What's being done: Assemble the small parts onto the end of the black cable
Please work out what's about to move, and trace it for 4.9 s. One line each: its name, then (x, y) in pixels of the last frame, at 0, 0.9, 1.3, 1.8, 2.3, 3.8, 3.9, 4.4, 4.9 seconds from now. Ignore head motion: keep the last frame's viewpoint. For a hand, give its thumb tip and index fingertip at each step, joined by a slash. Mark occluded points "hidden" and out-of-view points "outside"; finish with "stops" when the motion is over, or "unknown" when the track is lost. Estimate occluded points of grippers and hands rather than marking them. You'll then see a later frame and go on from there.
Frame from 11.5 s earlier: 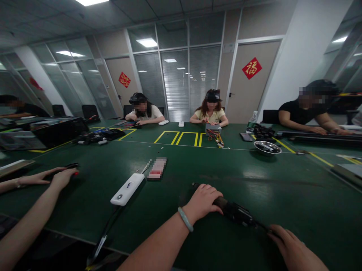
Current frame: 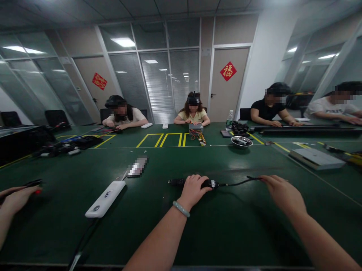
black electric screwdriver with cable: (193, 183) (189, 190) (189, 189) (185, 188) (181, 185) (177, 183) stops
left hand: (184, 188)/(180, 179) (184, 189)/(185, 180) (184, 193)/(186, 186) (180, 192)/(182, 187) (177, 189)/(178, 185) stops
right hand: (237, 183)/(232, 180) (201, 194)/(198, 195) (198, 187)/(197, 188) (192, 195)/(192, 196) (187, 193)/(186, 193) (184, 188)/(184, 189) stops

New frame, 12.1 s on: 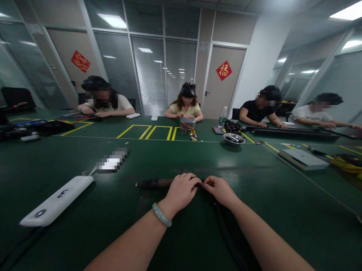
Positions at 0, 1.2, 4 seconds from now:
black electric screwdriver with cable: (169, 184) (169, 184) (286, 159)
left hand: (169, 188)/(174, 183) (168, 188)/(174, 183) (169, 190)/(166, 173)
right hand: (176, 185)/(177, 187) (176, 184)/(176, 186) (261, 172)/(273, 163)

